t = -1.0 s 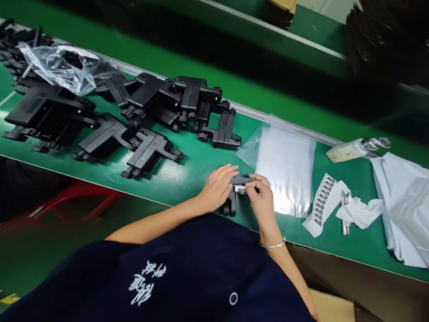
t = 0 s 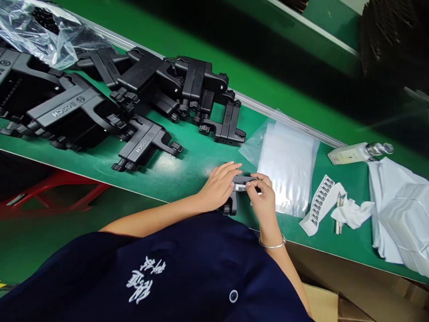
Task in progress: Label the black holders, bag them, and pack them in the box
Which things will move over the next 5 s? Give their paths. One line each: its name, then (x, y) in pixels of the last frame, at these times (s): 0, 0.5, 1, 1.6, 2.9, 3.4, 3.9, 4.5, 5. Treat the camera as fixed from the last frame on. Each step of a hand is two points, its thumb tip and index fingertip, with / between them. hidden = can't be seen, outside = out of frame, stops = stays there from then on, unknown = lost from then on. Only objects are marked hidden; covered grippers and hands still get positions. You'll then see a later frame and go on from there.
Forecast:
black plastic holder: (237, 186) (238, 186) (242, 189) (348, 221) (346, 232) (344, 265) (319, 231) (282, 209) (277, 204)
clear plastic bag: (287, 168) (287, 168) (287, 168) (282, 169) (265, 185) (271, 186) (273, 186) (280, 187) (283, 187)
small barcode label: (241, 187) (241, 189) (245, 190) (350, 232) (354, 243) (361, 277) hidden hidden hidden
left hand: (230, 183)/(242, 174) (230, 196)/(238, 195) (241, 194)/(245, 184) (279, 219)/(290, 205) (261, 168)/(265, 163) (251, 156)/(265, 156) (250, 169)/(245, 169) (252, 180)/(252, 186) (260, 187)/(265, 186)
right hand: (249, 183)/(247, 189) (253, 193)/(255, 175) (253, 195)/(253, 179) (342, 245)/(361, 240) (345, 258)/(349, 247) (355, 285)/(397, 289) (335, 254)/(338, 230) (302, 222)/(295, 207) (296, 217)/(289, 203)

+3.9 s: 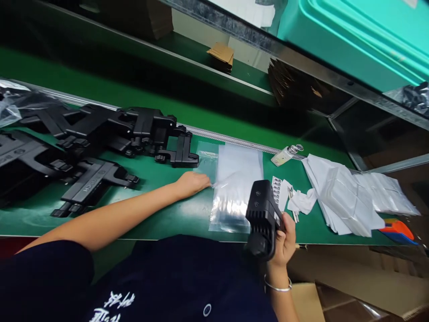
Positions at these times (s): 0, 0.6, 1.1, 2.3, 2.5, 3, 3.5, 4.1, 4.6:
black plastic holder: (263, 217) (237, 209) (233, 207) (223, 196) (222, 188) (210, 202) (259, 253) outside (384, 307)
clear plastic bag: (233, 194) (236, 193) (238, 192) (234, 204) (244, 215) (223, 193) (265, 245) outside outside
left hand: (208, 184)/(205, 186) (210, 192)/(212, 198) (217, 197)/(222, 195) (272, 256)/(281, 258) (249, 227)/(264, 228) (214, 194)/(212, 161) (249, 236)/(254, 194) (256, 229)/(253, 222) (250, 226)/(250, 219)
right hand: (279, 232)/(278, 212) (254, 216)/(248, 206) (250, 214)/(245, 204) (231, 205)/(232, 197) (235, 214)/(231, 209) (231, 211)/(229, 195) (271, 257)/(272, 252) outside outside/(427, 313)

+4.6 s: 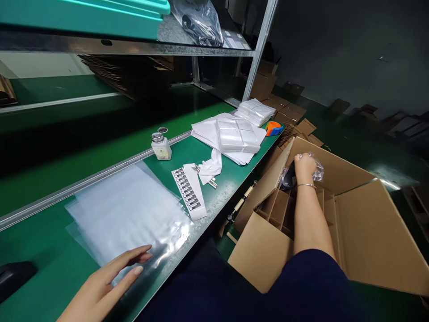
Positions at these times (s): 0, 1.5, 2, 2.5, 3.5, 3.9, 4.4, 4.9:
black plastic holder: hidden hidden hidden outside (76, 305) (95, 281) (56, 315) outside
clear plastic bag: (300, 173) hidden hidden hidden hidden hidden hidden (193, 248)

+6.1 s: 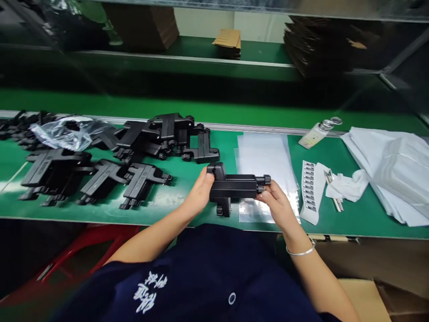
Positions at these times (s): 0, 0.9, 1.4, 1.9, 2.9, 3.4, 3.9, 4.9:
black plastic holder: (231, 187) (219, 170) (250, 184) (255, 190) (234, 195) (222, 183) stops
small barcode label: hidden hidden hidden hidden hidden (313, 186) (313, 186) (344, 219)
right hand: (261, 191)/(257, 187) (241, 201)/(232, 191) (267, 176)/(256, 173) (270, 200)/(262, 181) (245, 207)/(255, 192) (309, 191)/(303, 190) (318, 208)/(315, 217) (345, 223)/(338, 221)

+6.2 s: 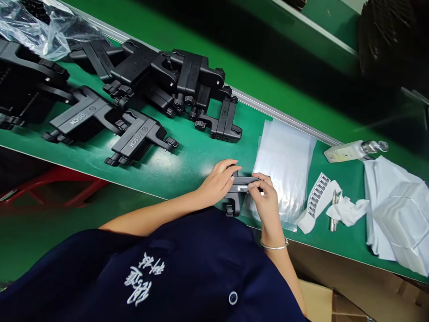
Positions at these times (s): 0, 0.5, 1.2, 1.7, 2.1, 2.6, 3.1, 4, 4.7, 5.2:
black plastic holder: (237, 187) (237, 187) (236, 187) (238, 189) (240, 190) (284, 199) (317, 217) (312, 227) (316, 236) (283, 223)
clear plastic bag: (283, 173) (283, 173) (283, 173) (283, 173) (283, 173) (283, 173) (273, 178) (299, 194) (278, 184) (270, 184)
small barcode label: (243, 189) (242, 188) (241, 189) (245, 191) (245, 193) (305, 206) (311, 219) (322, 244) (335, 256) (301, 237)
left hand: (232, 177)/(241, 169) (232, 177)/(240, 169) (233, 188)/(242, 181) (236, 199)/(239, 191) (241, 190)/(244, 182) (254, 172)/(255, 172) (272, 227)/(282, 215) (337, 244)/(337, 218) (263, 190)/(258, 193) (259, 183)/(255, 187)
right hand: (250, 184)/(250, 191) (250, 184)/(250, 191) (248, 185)/(247, 192) (254, 195)/(253, 178) (251, 196)/(250, 176) (299, 218)/(296, 202) (329, 233)/(321, 216) (303, 233)/(332, 229) (325, 259)/(342, 248) (298, 240)/(305, 222)

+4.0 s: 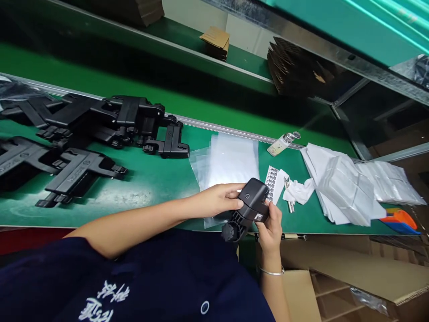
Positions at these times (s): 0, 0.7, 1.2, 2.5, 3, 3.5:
black plastic holder: (249, 206) (271, 218) (238, 214) (214, 187) (209, 201) (213, 203)
clear plastic bag: (225, 179) (231, 183) (224, 184) (230, 195) (220, 202) (212, 199)
small barcode label: (258, 216) (278, 226) (245, 219) hidden (204, 207) hidden
left hand: (251, 206)/(260, 190) (220, 192)/(219, 197) (214, 187)/(213, 192) (264, 237)/(258, 238) (210, 198)/(220, 183) (209, 210)/(223, 178)
right hand: (257, 218)/(270, 203) (281, 236)/(291, 220) (253, 225)/(255, 207) (226, 195)/(226, 188) (250, 196)/(251, 180) (207, 210)/(218, 199)

